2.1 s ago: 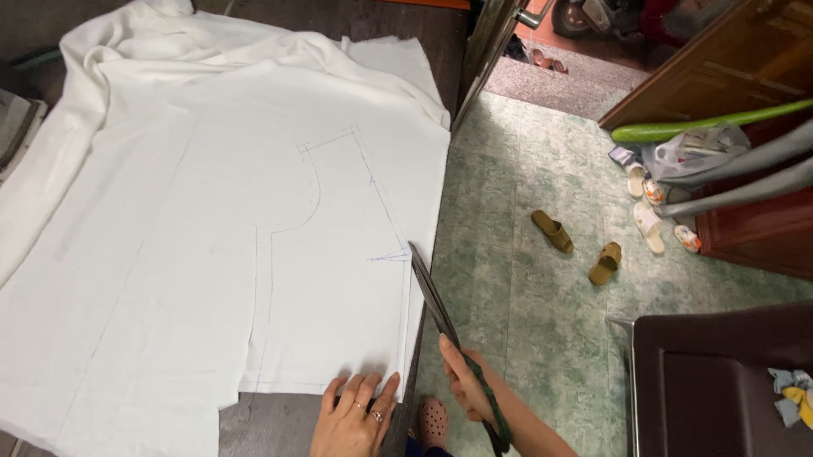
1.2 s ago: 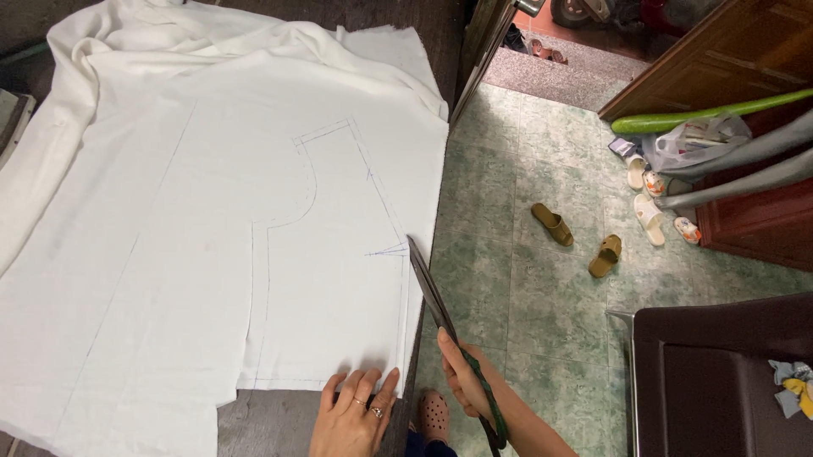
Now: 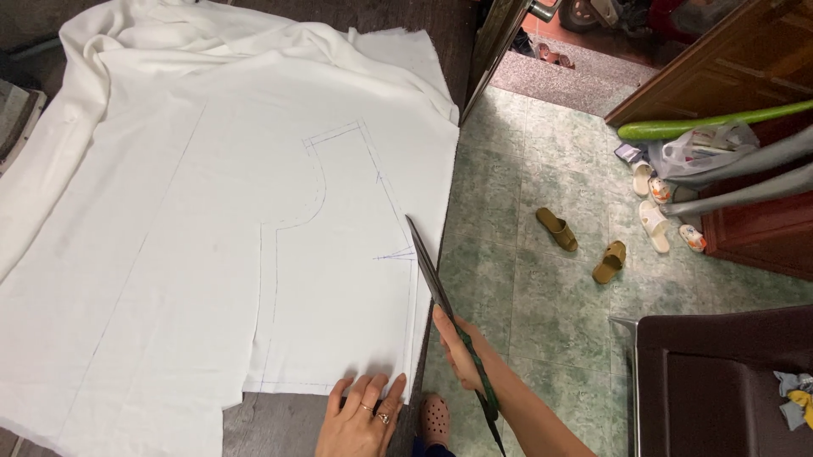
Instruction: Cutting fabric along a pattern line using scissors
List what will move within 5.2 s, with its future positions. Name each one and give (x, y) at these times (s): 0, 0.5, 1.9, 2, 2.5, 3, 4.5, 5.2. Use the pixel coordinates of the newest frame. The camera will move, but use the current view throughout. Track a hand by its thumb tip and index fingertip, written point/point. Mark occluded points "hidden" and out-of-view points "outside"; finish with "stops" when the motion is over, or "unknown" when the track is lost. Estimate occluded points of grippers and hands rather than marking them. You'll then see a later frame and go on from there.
large green-handled scissors: (447, 312) (447, 311) (438, 283) (436, 277) (434, 275) (427, 258) (422, 239) (415, 222)
right hand: (434, 305)/(444, 346) (433, 308)/(426, 333) (424, 277)/(439, 317) (421, 273)/(438, 311) (419, 271)/(439, 309) (413, 252)/(429, 290) (404, 231)/(424, 268) (396, 214)/(422, 249)

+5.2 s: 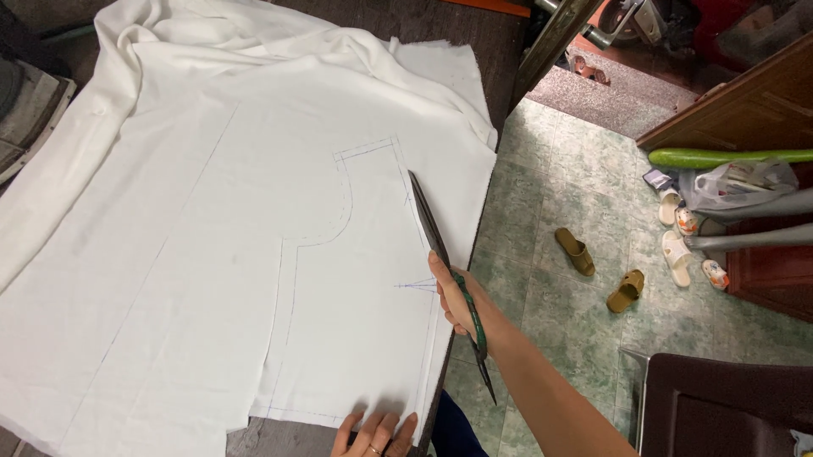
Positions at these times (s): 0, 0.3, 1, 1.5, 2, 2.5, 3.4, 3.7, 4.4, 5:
large green-handled scissors: (446, 261) (445, 255) (443, 244) (440, 234) (437, 232) (436, 219) (432, 213) (438, 213) (546, 161) (520, 111)
left hand: (410, 431)/(414, 417) (411, 429)/(413, 418) (379, 241)/(371, 205) (394, 197)/(376, 165) (395, 198)/(375, 167) (396, 197)/(376, 165) (394, 198)/(375, 167) (394, 199)/(375, 168) (407, 189)/(386, 148) (386, 206)/(369, 178)
right hand: (427, 251)/(450, 290) (429, 244)/(445, 286) (427, 232)/(430, 272) (428, 219)/(430, 263) (424, 215)/(428, 258) (422, 203)/(425, 246) (417, 198)/(424, 238) (421, 196)/(428, 238) (547, 163)/(560, 190) (522, 116)/(535, 125)

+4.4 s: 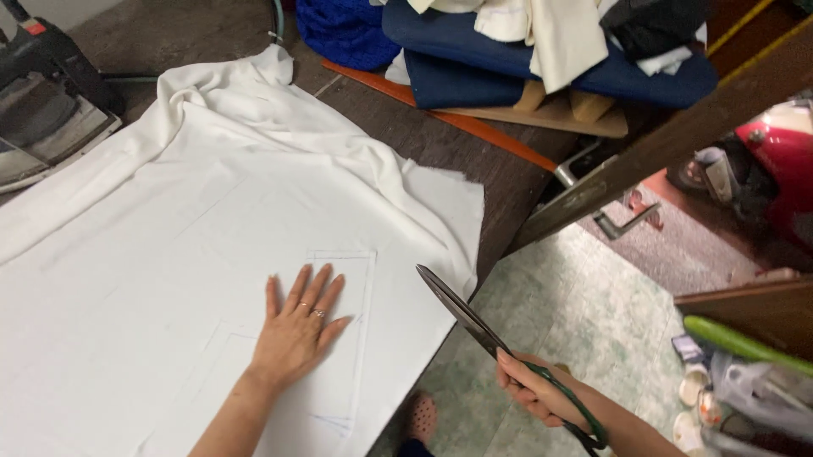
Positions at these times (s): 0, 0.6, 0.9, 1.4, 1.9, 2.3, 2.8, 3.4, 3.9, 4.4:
large green-handled scissors: (498, 347) (488, 286) (487, 292) (527, 337) (522, 393) (516, 425) (485, 421) (473, 405) (474, 363) (487, 285)
left hand: (347, 323)/(340, 277) (317, 334)/(308, 304) (373, 346)/(367, 328) (400, 417)/(376, 409) (376, 430)/(367, 432) (375, 420)/(369, 424) (399, 418)/(390, 420) (358, 442)/(361, 447) unknown
right hand: (498, 350)/(502, 386) (485, 293)/(499, 305) (493, 298)/(485, 305) (578, 391)/(549, 359) (600, 426)/(546, 394) (542, 433)/(517, 434) (535, 402)/(486, 421) (516, 424)/(480, 399) (544, 395)/(494, 361) (492, 290)/(502, 316)

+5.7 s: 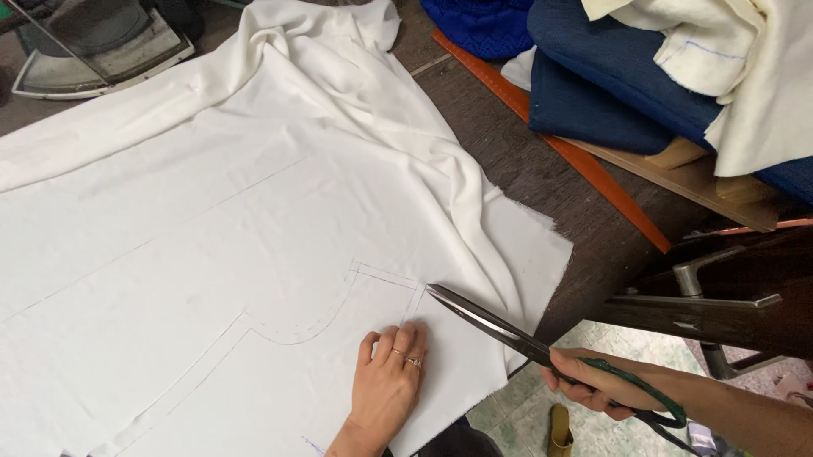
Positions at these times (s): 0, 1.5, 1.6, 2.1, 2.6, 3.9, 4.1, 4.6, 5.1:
large green-handled scissors: (540, 353) (541, 350) (543, 348) (538, 329) (536, 322) (533, 322) (522, 317) stops
left hand: (421, 349)/(421, 326) (403, 332)/(415, 300) stops
right hand: (551, 347)/(553, 392) (548, 343)/(555, 385) (546, 341)/(558, 382) (534, 346)/(555, 360) (535, 339)/(545, 346) (532, 337)/(520, 345) (520, 334)/(534, 350) (519, 333)/(534, 334) (514, 326)/(545, 334)

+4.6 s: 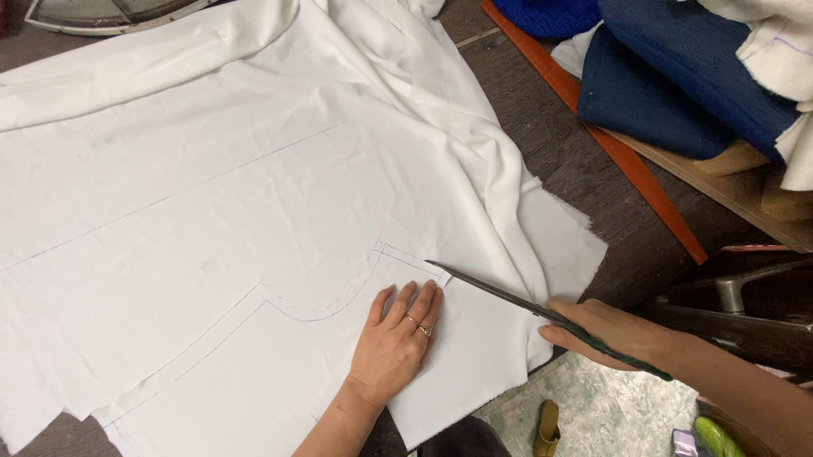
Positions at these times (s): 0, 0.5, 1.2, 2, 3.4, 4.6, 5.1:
large green-handled scissors: (544, 312) (545, 312) (525, 307) (517, 303) (497, 296) (504, 276) (502, 264)
left hand: (425, 320)/(437, 289) (423, 321)/(437, 289) (427, 320)/(438, 290) (424, 324)/(436, 290) (421, 322)/(433, 291) (442, 324)/(434, 286) (434, 312)/(412, 280)
right hand: (546, 331)/(559, 334) (542, 324)/(574, 335) (522, 326)/(541, 335) (511, 321)/(529, 331) (489, 310)/(514, 325) (496, 285)/(522, 304) (492, 271)/(549, 285)

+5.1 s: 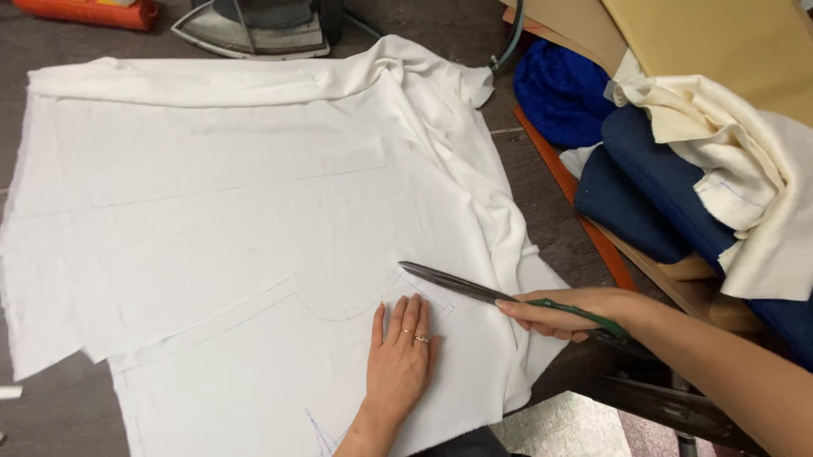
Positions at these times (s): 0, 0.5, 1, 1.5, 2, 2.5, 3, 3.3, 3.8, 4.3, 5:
large green-handled scissors: (506, 301) (503, 257) (488, 217) (474, 202) (466, 199) (456, 194) (455, 195) (458, 193) (450, 202) (450, 202) (449, 213)
left hand: (438, 335)/(425, 303) (435, 329)/(427, 296) (435, 311)/(419, 285) (431, 310)/(420, 284) stops
right hand: (498, 304)/(539, 325) (504, 269)/(539, 266) (494, 230)/(524, 220) (487, 210)/(504, 203) (479, 207)/(493, 196) (474, 204)/(481, 187) (472, 203)/(483, 185) (475, 201)/(482, 185) (467, 210)/(474, 195) (467, 214)/(471, 193) (462, 223)/(470, 209)

